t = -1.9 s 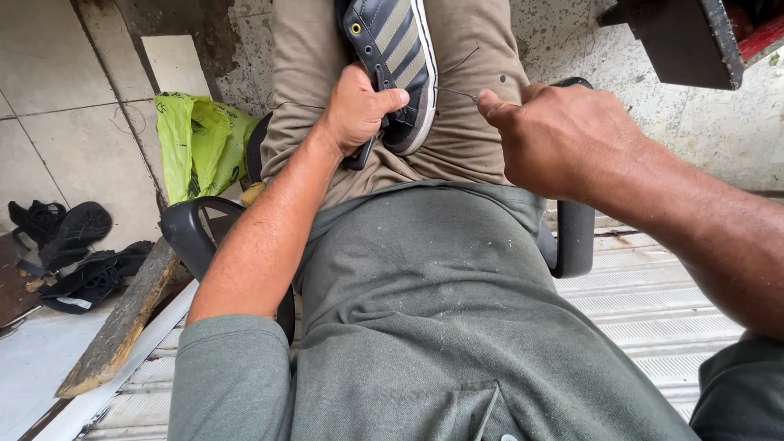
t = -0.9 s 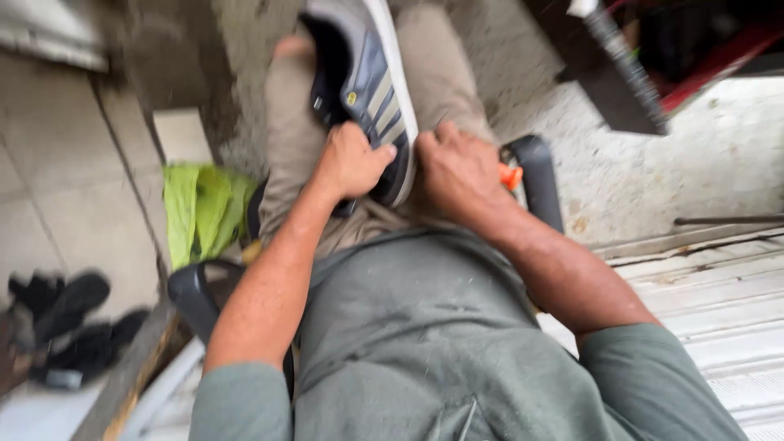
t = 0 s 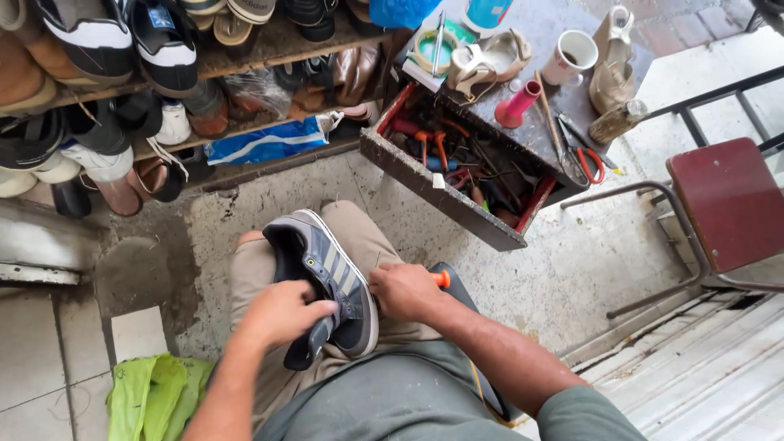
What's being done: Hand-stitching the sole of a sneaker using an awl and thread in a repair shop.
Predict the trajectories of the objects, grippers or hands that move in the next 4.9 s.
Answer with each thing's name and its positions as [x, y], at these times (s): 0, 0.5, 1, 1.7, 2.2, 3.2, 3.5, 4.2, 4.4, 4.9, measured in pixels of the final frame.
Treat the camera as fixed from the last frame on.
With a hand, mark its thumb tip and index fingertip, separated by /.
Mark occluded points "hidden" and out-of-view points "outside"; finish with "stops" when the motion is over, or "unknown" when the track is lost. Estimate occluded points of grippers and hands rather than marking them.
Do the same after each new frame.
orange-handled awl: [424, 281] [424, 277] [424, 280] [426, 292] [426, 278] [439, 289] [447, 285] [399, 335] [375, 345] [375, 345]
left hand: [336, 307]/[315, 307] [217, 306]/[228, 305] [353, 283]/[332, 298] [357, 306]/[338, 311] [349, 287]/[333, 297] unknown
right hand: [373, 291]/[379, 287] [374, 288]/[381, 287] [370, 292]/[377, 287] [372, 293]/[380, 291] [368, 298]/[373, 292] [396, 310]/[407, 294] [390, 309]/[404, 289] [363, 371]/[349, 357] [388, 326]/[383, 308] [374, 285]/[382, 284]

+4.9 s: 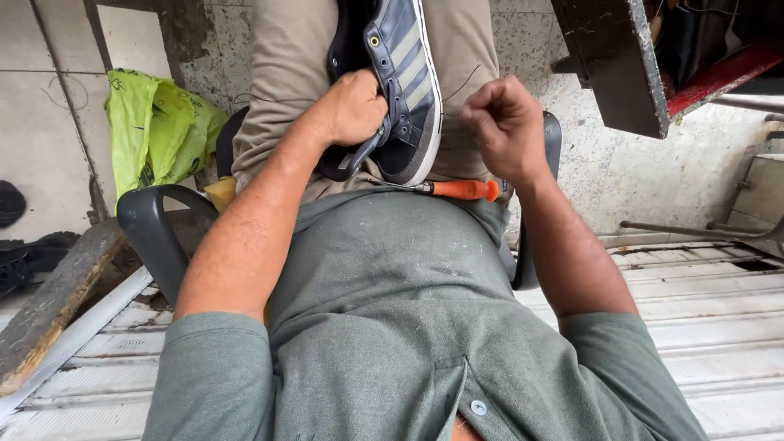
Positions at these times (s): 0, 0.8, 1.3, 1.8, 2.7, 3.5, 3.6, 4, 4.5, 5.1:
dark sneaker with pale stripes: [394, 71] [397, 69] [397, 75] [389, 70] [391, 76] [393, 75] [392, 71] [394, 72] [391, 85] [390, 86]
thin dark thread: [463, 91] [465, 114] [471, 138] [451, 107] [246, 106] [258, 121] [256, 118] [257, 122] [253, 128] [231, 130]
left hand: [378, 101]/[389, 110] [381, 97]/[388, 108] [383, 89]/[389, 97] [372, 93]/[379, 99] [89, 66]/[64, 68] [101, 82]/[87, 80] [89, 82]/[76, 83] [89, 81]/[76, 84] [120, 69]/[102, 79] [53, 69]/[46, 87]
right hand: [466, 109]/[479, 113] [548, 135]/[522, 118] [511, 224]/[509, 208] [457, 109]/[466, 72] [458, 109]/[461, 127] [419, 126]/[448, 125] [434, 122]/[444, 124] [433, 134]/[447, 127] [440, 138]/[456, 131] [421, 143]/[435, 143]

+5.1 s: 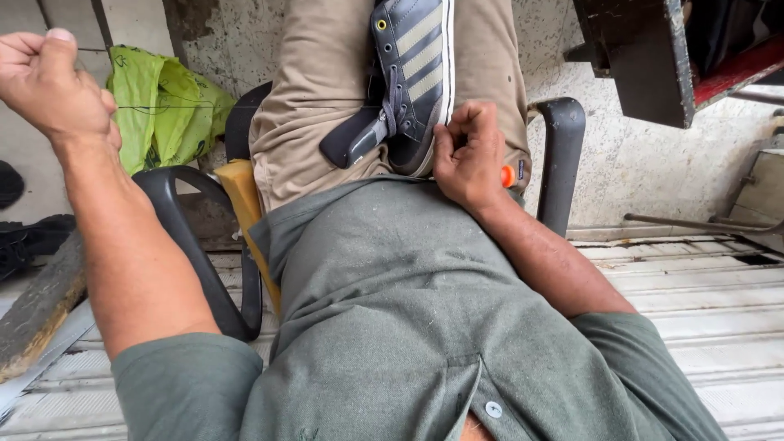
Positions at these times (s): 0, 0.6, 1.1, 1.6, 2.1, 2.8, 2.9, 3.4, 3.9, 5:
dark sneaker with pale stripes: [413, 66] [418, 64] [432, 53] [423, 43] [415, 43] [416, 44] [416, 46] [419, 48] [416, 46] [422, 29]
orange-handled awl: [485, 176] [485, 176] [487, 171] [564, 168] [557, 144] [548, 144] [546, 144] [581, 105] [565, 107] [597, 116]
thin dark thread: [251, 108] [252, 103] [498, 93] [498, 93] [498, 93] [498, 93] [498, 93] [498, 93] [498, 93] hidden
left hand: [58, 40]/[50, 60] [85, 57]/[45, 46] [430, 56]/[414, 21] [437, 91]/[437, 86] [429, 91]/[437, 70] [431, 90]/[440, 71] [431, 90]/[441, 70] [433, 94]/[435, 79] [433, 93]/[435, 78] [439, 95]/[430, 69]
right hand: [442, 127]/[458, 127] [466, 120]/[486, 106] [464, 183]/[463, 165] [537, 195]/[528, 164] [516, 171]/[513, 145] [516, 168]/[508, 146] [519, 166]/[509, 144] [539, 125]/[521, 108] [533, 131]/[501, 101] [476, 112]/[497, 118]

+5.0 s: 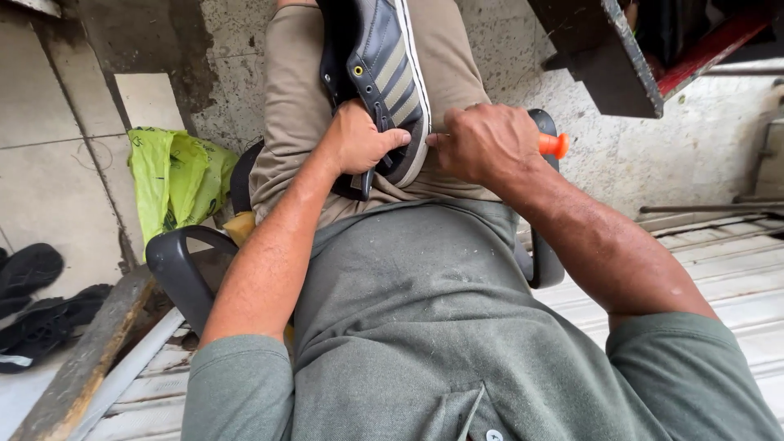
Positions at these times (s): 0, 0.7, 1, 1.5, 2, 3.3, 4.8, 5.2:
orange-handled awl: [517, 142] [523, 146] [469, 144] hidden hidden [527, 134] [513, 149] [535, 122]
left hand: [406, 133]/[396, 110] [401, 135]/[398, 125] [405, 139]/[407, 125] [394, 139]/[405, 120] [396, 137]/[397, 129] [375, 119]/[354, 124] [425, 148]/[398, 144] [435, 125]/[396, 109]
right hand: [443, 143]/[464, 144] [472, 141]/[459, 136] [480, 159]/[448, 139] [464, 149]/[429, 135] [460, 150]/[423, 133] [458, 128]/[466, 130] [451, 136]/[458, 138] [450, 148]/[466, 134]

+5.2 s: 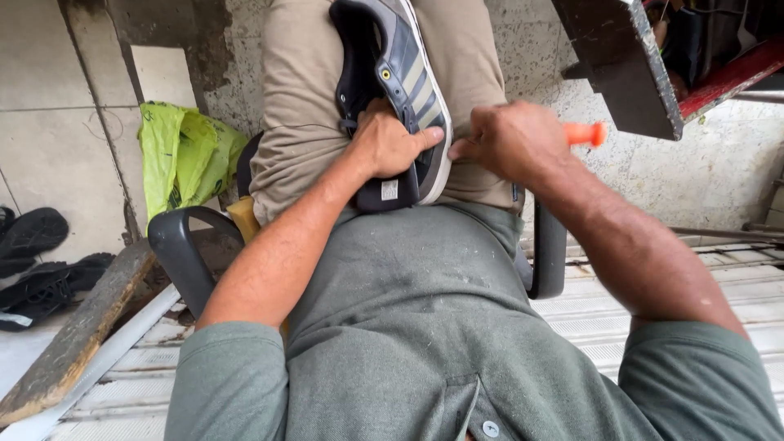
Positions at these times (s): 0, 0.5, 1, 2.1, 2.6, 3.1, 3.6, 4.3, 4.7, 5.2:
dark sneaker with pale stripes: [398, 91] [403, 95] [402, 100] [401, 98] [398, 99] [394, 104] [393, 109] [383, 120] [381, 119] [392, 112]
orange-handled awl: [551, 135] [437, 205] [472, 207] stops
thin dark thread: hidden hidden [463, 140] [453, 143] [448, 126] [353, 146] [259, 144] [240, 167] [241, 173] hidden
left hand: [449, 129]/[411, 108] [434, 132]/[421, 121] [435, 135]/[423, 118] [433, 134]/[419, 115] [394, 125]/[368, 137] [348, 146]/[354, 139] [142, 142]/[121, 122] [108, 157]/[86, 134] [103, 171]/[81, 147] [322, 92]/[285, 55]
right hand: [462, 154]/[479, 140] [422, 239]/[426, 201] [480, 147]/[498, 141] [502, 142]/[477, 108] [454, 139]/[454, 133] [454, 147]/[458, 162] [451, 144]/[453, 157] [428, 154]/[432, 168] [424, 153]/[421, 166] [461, 174]/[468, 167]

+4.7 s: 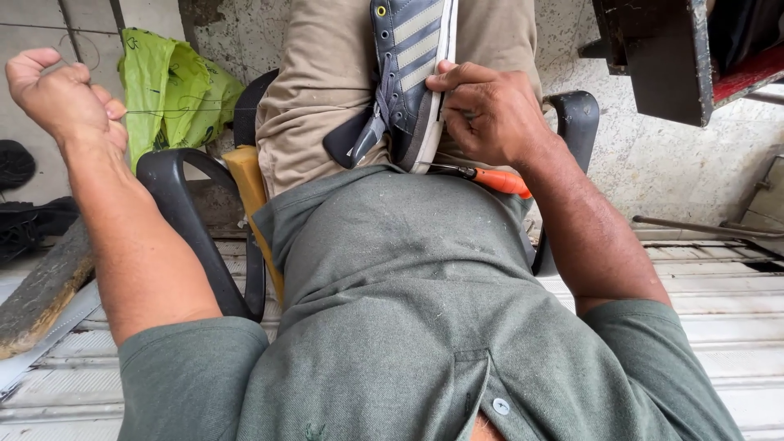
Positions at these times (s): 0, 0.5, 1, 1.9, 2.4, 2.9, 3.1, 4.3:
dark sneaker with pale stripes: [412, 61] [425, 55] [429, 56] [430, 59] [430, 63] stops
orange-handled awl: [484, 176] [484, 176] [528, 184] [520, 167] [543, 145] [532, 143] [526, 141] hidden
thin dark thread: [245, 110] hidden hidden [370, 61] stops
left hand: [80, 92]/[54, 60] [349, 20]/outside [448, 113]/[451, 82] [441, 114]/[455, 87] [440, 117]/[453, 89] [441, 119]/[448, 95] [439, 119]/[447, 98] [442, 132]/[407, 121]
right hand: [455, 106]/[449, 120] [494, 131]/[501, 125] [528, 194]/[514, 176] [530, 177]/[511, 152] [550, 142]/[511, 131] [541, 145]/[502, 133] [536, 147]/[498, 128] [514, 145]/[468, 122]

